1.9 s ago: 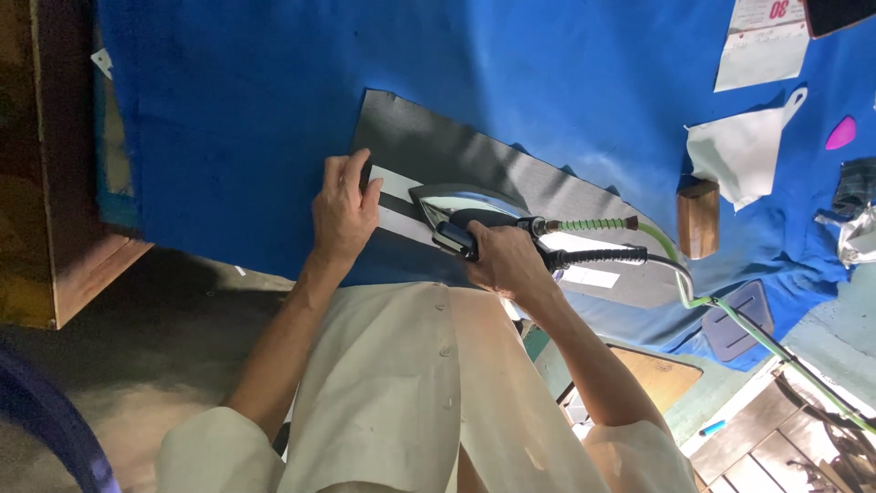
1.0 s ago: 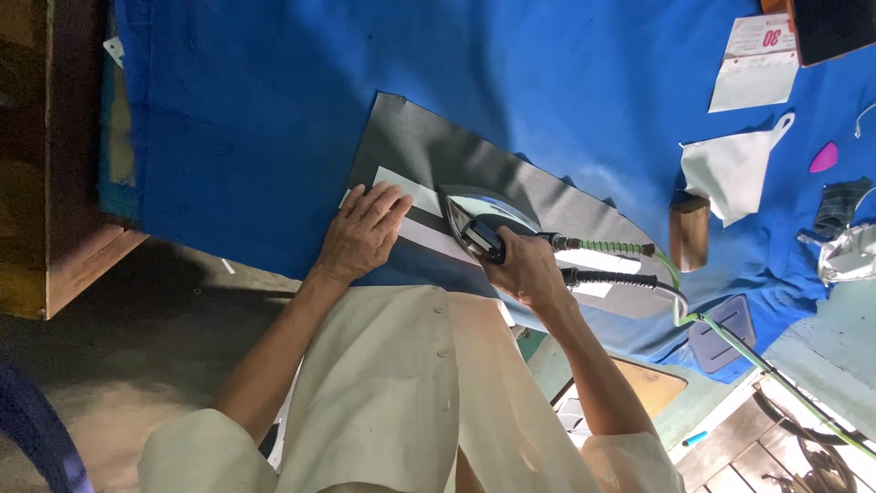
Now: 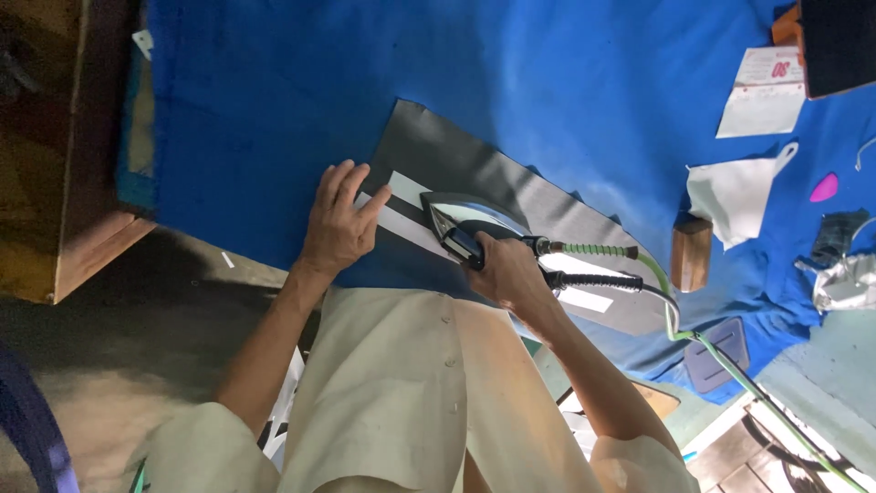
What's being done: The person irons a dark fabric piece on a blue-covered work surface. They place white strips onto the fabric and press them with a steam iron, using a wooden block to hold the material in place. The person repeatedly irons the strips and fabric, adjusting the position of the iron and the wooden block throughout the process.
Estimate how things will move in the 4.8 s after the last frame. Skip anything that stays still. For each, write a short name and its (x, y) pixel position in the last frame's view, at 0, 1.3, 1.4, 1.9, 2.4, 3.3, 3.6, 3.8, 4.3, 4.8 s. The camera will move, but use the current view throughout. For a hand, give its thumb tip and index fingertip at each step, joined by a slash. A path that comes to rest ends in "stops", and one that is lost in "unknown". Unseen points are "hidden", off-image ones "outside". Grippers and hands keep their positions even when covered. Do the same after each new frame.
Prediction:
left hand: (375, 202)/(392, 189) (391, 178)/(379, 182) (391, 176)/(379, 182) (388, 174)/(377, 179) (389, 175)/(376, 177) (393, 168)/(375, 176) (394, 169)/(375, 177) (391, 165)/(375, 173) (390, 219)/(397, 202) (387, 218)/(396, 196)

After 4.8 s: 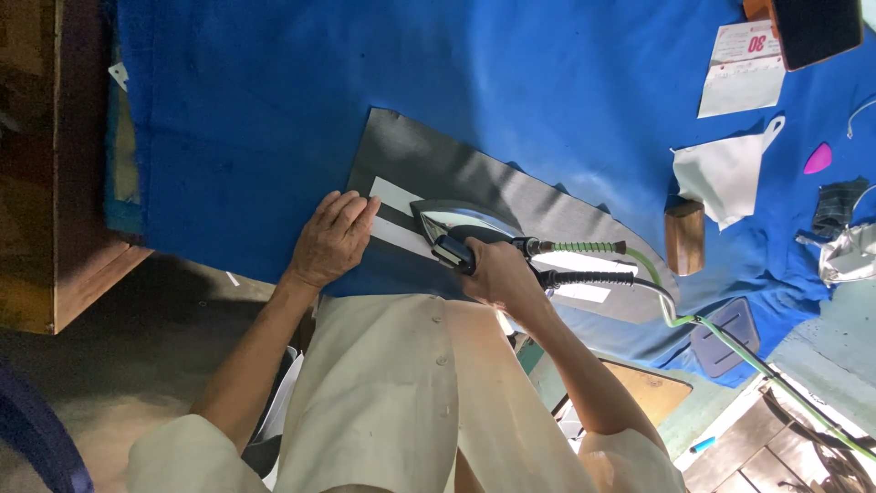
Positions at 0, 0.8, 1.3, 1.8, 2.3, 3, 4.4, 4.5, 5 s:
steam iron with black handle: (474, 240) (476, 240) (506, 252) (457, 234) (446, 228) (456, 227) (399, 197) (403, 198) (389, 191)
left hand: (372, 224)/(380, 202) (363, 219)/(374, 199) (361, 221)/(374, 202) (361, 221)/(374, 200) (354, 219)/(371, 196) (359, 214)/(368, 192) (383, 51)/(384, 38) (490, 93)/(504, 67) (668, 200)/(726, 205)
right hand: (462, 279)/(468, 271) (457, 278)/(465, 269) (485, 276)/(503, 273) (443, 270)/(452, 254) (427, 259)/(436, 255) (425, 257)/(442, 254) (368, 223)/(370, 209) (365, 221)/(365, 219) (316, 189)/(311, 202)

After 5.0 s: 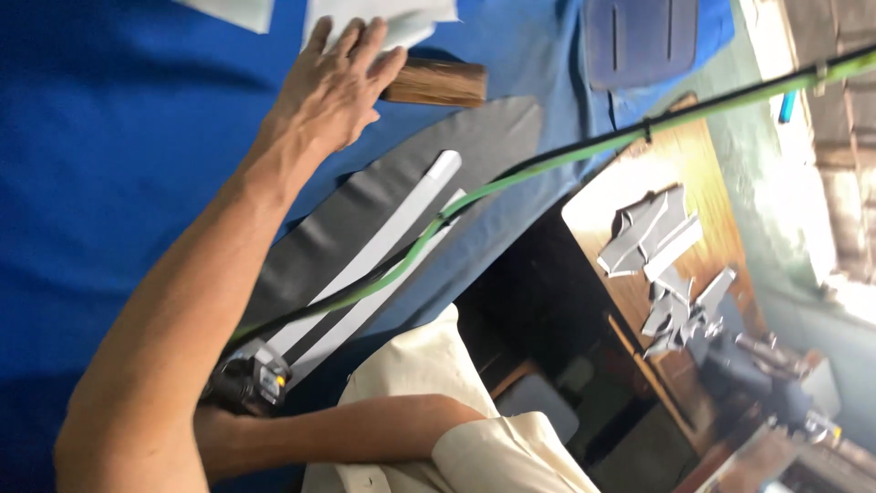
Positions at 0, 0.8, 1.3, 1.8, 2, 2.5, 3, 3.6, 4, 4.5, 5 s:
steam iron with black handle: (246, 383) (235, 392) (234, 390) (234, 399) (235, 395) (237, 400) (244, 391) (239, 393) (234, 398) stops
brown wooden block: (431, 82) (134, 265) outside outside outside outside outside outside outside outside outside
left hand: (369, 113)/(397, 48) (153, 288)/(110, 247) (133, 485)/outside (115, 470)/outside (116, 470)/outside (113, 480)/outside outside (88, 492)/outside (96, 484)/outside (106, 468)/outside (100, 473)/outside
right hand: (187, 477)/(198, 484) (198, 463)/(199, 466) (246, 424)/(248, 418) (246, 434)/(243, 418) (250, 429)/(246, 410) (249, 428)/(243, 409) (251, 422)/(242, 404) (250, 429)/(247, 408) (243, 434)/(242, 415) (240, 437)/(236, 423) (242, 434)/(238, 421)

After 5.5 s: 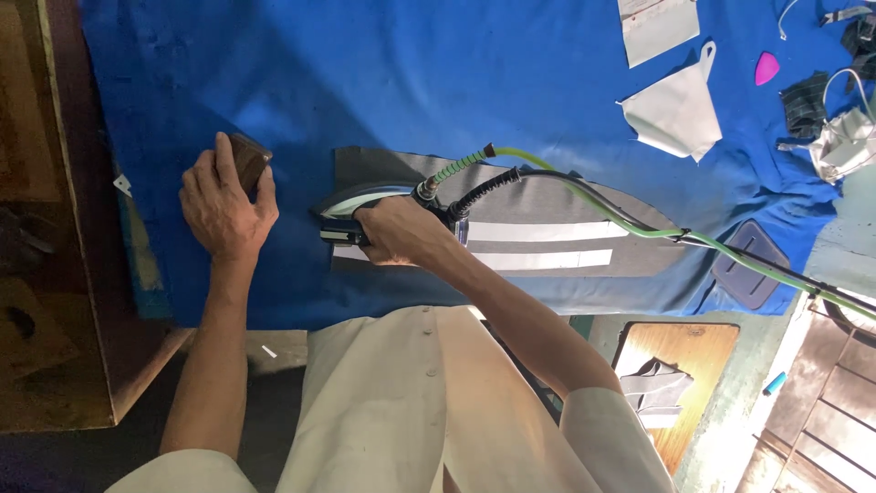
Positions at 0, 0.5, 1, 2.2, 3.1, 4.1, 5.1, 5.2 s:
steam iron with black handle: (389, 215) (389, 215) (390, 217) (494, 234) (485, 236) stops
brown wooden block: (238, 167) (240, 168) (240, 167) (417, 233) (321, 171) stops
left hand: (265, 165)/(221, 134) (265, 165)/(223, 134) (269, 166)/(222, 132) (429, 232)/(436, 197) (352, 175)/(317, 136) stops
right hand: (364, 246)/(375, 237) (362, 245)/(375, 238) (366, 247)/(381, 239) (469, 245)/(470, 237) (469, 264)/(474, 243) stops

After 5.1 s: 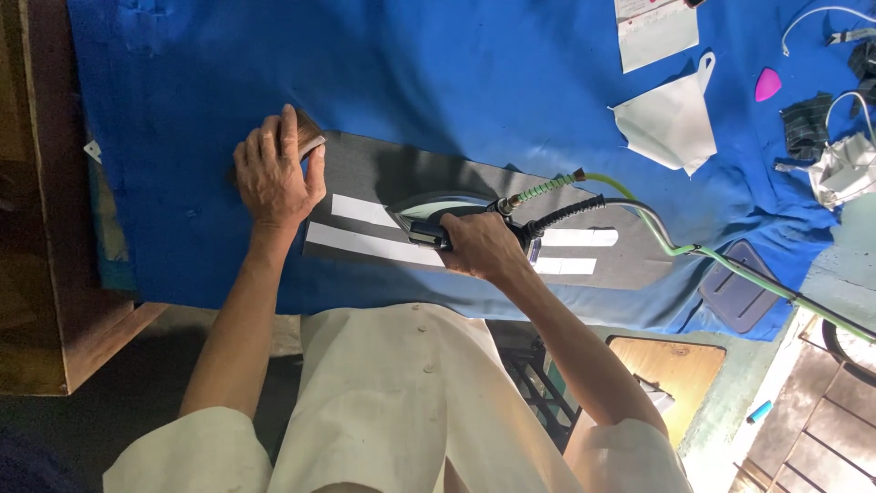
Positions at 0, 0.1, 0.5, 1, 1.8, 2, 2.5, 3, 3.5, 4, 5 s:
steam iron with black handle: (463, 226) (463, 226) (463, 226) (464, 226) (469, 224) (470, 222) (471, 221) (464, 229) (483, 224) (545, 223) (373, 152)
brown wooden block: (290, 145) (291, 145) (291, 142) (295, 141) (294, 140) (295, 140) (296, 138) (295, 136) (344, 165) (440, 234) (215, 153)
left hand: (323, 147)/(289, 106) (323, 148)/(290, 106) (323, 145)/(290, 105) (326, 145)/(292, 105) (325, 143)/(291, 103) (326, 144)/(292, 103) (325, 142)/(293, 103) (326, 141)/(293, 102) (374, 185)/(366, 144) (451, 248)/(471, 220) (252, 155)/(203, 117)
right hand: (444, 253)/(452, 239) (444, 253)/(452, 239) (445, 252)/(452, 238) (445, 250)/(452, 236) (448, 247)/(456, 234) (448, 248)/(457, 234) (450, 245)/(458, 232) (445, 257)/(450, 244) (466, 250)/(473, 243) (529, 240)/(538, 239) (339, 189)/(374, 170)

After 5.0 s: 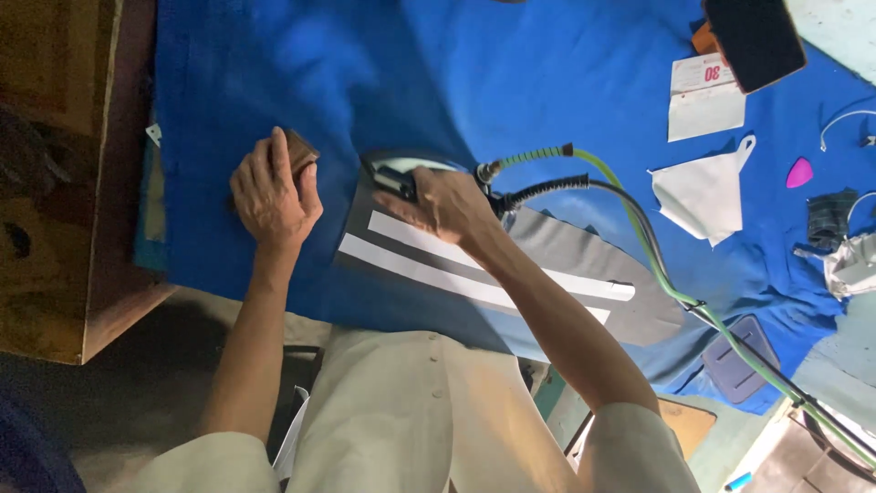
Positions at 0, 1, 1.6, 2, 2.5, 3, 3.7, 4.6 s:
steam iron with black handle: (427, 183) (428, 173) (448, 211) (454, 222) (569, 239) (554, 237) (549, 231) (521, 237)
brown wooden block: (283, 164) (288, 161) (289, 160) (320, 158) (406, 175) (408, 174) (405, 174) (310, 124)
left hand: (317, 172)/(278, 129) (318, 168)/(280, 127) (319, 165)/(283, 123) (345, 168)/(324, 128) (428, 197)/(432, 156) (429, 194)/(432, 154) (427, 193)/(430, 153) (345, 135)/(321, 86)
right hand: (389, 213)/(423, 200) (378, 194)/(417, 189) (400, 242)/(436, 224) (403, 249)/(443, 241) (531, 251)/(559, 246) (511, 257)/(541, 248) (511, 252)/(540, 243) (484, 279)/(510, 252)

